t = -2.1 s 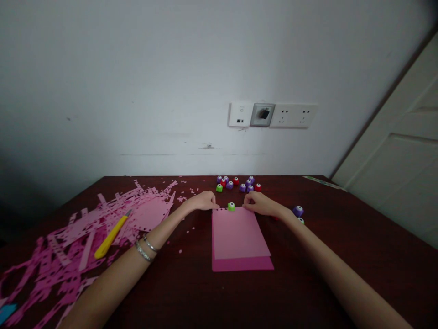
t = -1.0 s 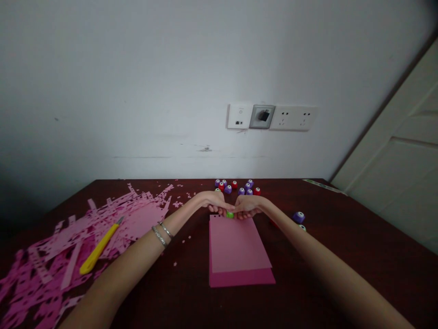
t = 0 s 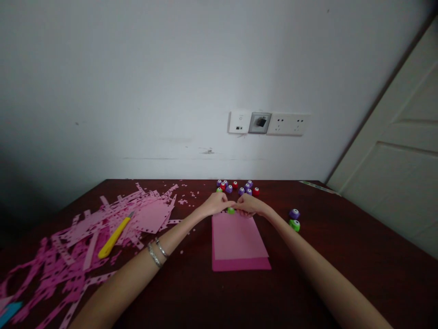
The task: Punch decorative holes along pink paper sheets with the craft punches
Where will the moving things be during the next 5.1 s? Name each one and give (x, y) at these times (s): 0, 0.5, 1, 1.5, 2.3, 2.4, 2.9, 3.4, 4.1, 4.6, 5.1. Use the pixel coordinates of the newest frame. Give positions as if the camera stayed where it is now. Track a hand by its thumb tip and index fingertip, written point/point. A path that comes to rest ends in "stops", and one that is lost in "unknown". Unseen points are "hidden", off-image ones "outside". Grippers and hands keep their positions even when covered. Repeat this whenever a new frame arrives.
green craft punch: (231, 211) (231, 209) (231, 207) (254, 195) (269, 205) stops
green craft punch: (219, 190) (219, 190) (219, 190) (219, 190) (219, 190) (219, 190) (219, 191) (219, 191) (232, 201) (234, 208) (234, 209)
left hand: (235, 202)/(226, 207) (248, 255)/(239, 229) (244, 269)/(241, 239) (242, 270)/(240, 240) (220, 215)/(224, 208) (213, 200)/(216, 198) (215, 194)/(218, 190) (219, 194)/(219, 192) unknown
right hand: (229, 204)/(241, 212) (232, 212)/(232, 206) (233, 210)/(232, 207) (255, 198)/(256, 198) (267, 201)/(268, 198) (260, 197)/(259, 195) (224, 194)/(223, 192) (221, 194)/(221, 193) (235, 203)/(234, 200) (239, 210)/(236, 208) (238, 211)/(235, 208)

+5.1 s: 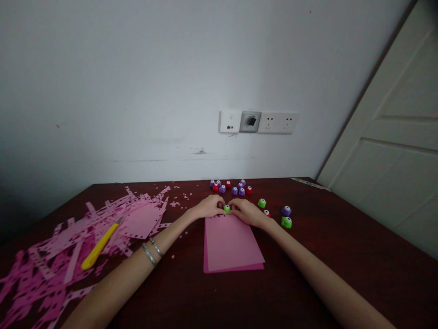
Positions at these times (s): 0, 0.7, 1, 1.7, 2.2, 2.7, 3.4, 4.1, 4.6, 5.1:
left hand: (226, 214)/(225, 209) (211, 226)/(207, 216) (211, 226)/(206, 218) (210, 217)/(208, 218) (208, 218)/(207, 219) (209, 217)/(207, 219) (209, 217)/(207, 219) (209, 216)/(206, 218) stops
right hand: (231, 211)/(228, 208) (239, 218)/(237, 212) (241, 219)/(239, 215) (239, 212)/(241, 214) (240, 213)/(241, 216) (240, 212)/(241, 216) (240, 212)/(241, 216) (240, 210)/(240, 213) stops

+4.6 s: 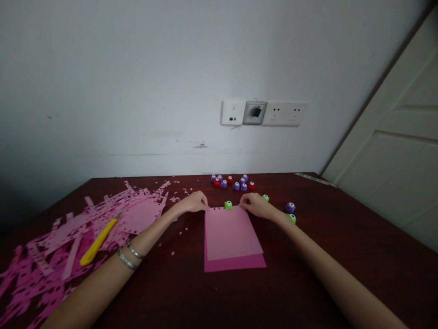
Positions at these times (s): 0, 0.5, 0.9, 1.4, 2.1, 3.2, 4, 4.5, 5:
left hand: (210, 210)/(206, 212) (210, 209)/(205, 211) (210, 202)/(205, 205) (226, 193)/(218, 200) (234, 205)/(223, 207) (234, 201)/(222, 207) (239, 251)/(234, 223) stops
right hand: (242, 204)/(241, 207) (241, 204)/(241, 206) (240, 201)/(242, 204) (228, 201)/(239, 211) (226, 206)/(235, 210) (226, 204)/(237, 208) (232, 208)/(224, 198) stops

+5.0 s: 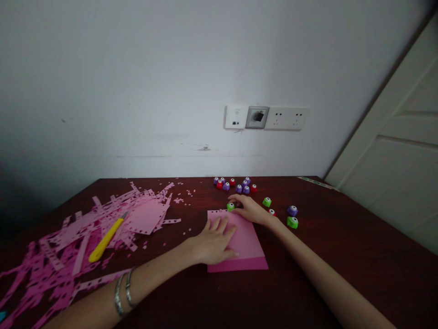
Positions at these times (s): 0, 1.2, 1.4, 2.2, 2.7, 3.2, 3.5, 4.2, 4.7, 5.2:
green craft punch: (231, 207) (253, 197) (257, 206) (261, 210) (260, 211) hidden hidden hidden (262, 209) hidden
purple craft punch: (226, 186) (226, 186) (226, 186) (226, 186) (226, 186) (226, 186) (226, 186) (228, 185) (231, 190) (231, 202)
left hand: (240, 255)/(236, 226) (241, 266)/(236, 231) (241, 268)/(236, 232) (235, 274)/(238, 239) (238, 270)/(242, 234) (223, 190)/(220, 192) (228, 189)/(224, 188) (229, 189)/(225, 189) (231, 196)/(228, 197) (230, 207)/(226, 208)
right hand: (234, 209)/(228, 199) (254, 199)/(252, 191) (258, 208)/(256, 201) (257, 210)/(252, 208) (255, 210)/(250, 208) (235, 194)/(233, 199) (235, 193)/(231, 196) (237, 191)/(233, 190) (235, 195)/(232, 191) (235, 206)/(233, 203)

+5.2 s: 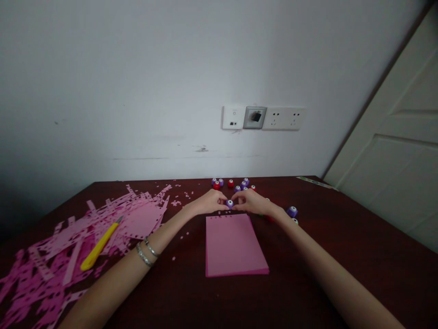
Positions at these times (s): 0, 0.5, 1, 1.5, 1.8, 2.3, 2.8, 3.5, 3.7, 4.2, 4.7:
left hand: (229, 210)/(225, 210) (229, 213)/(225, 215) (226, 212)/(224, 211) (214, 226)/(212, 220) (214, 225)/(211, 218) (217, 219)/(218, 214) (218, 218)/(216, 219) (215, 219)/(209, 220) (215, 218)/(210, 218) stops
right hand: (234, 208)/(232, 205) (235, 212)/(232, 209) (238, 212)/(235, 206) (244, 218)/(242, 214) (245, 218)/(244, 216) (244, 219)/(246, 216) (240, 215)/(244, 215) (243, 215)/(247, 218) (244, 214)/(246, 217) stops

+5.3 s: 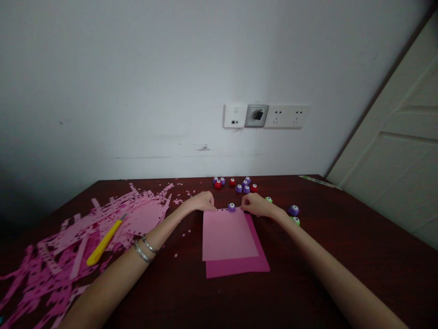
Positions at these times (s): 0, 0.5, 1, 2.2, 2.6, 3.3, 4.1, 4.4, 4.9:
light pink paper sheet: (229, 234) (229, 234) (229, 234) (229, 234) (229, 234) (229, 234) (229, 235) (231, 237) (232, 243)
left hand: (216, 211)/(212, 212) (221, 193)/(213, 200) (239, 203)/(226, 210) (239, 208)/(226, 210) (239, 208)/(226, 211) (239, 206)/(227, 209) (236, 242)/(233, 223) (242, 261)/(236, 226) (246, 267)/(236, 229)
right hand: (242, 207)/(245, 210) (235, 198)/(246, 207) (227, 206)/(239, 213) (227, 210)/(236, 210) (228, 211)/(238, 212) (227, 209)/(237, 210) (235, 211)/(233, 202) (235, 212)/(230, 207) (235, 209)/(233, 202)

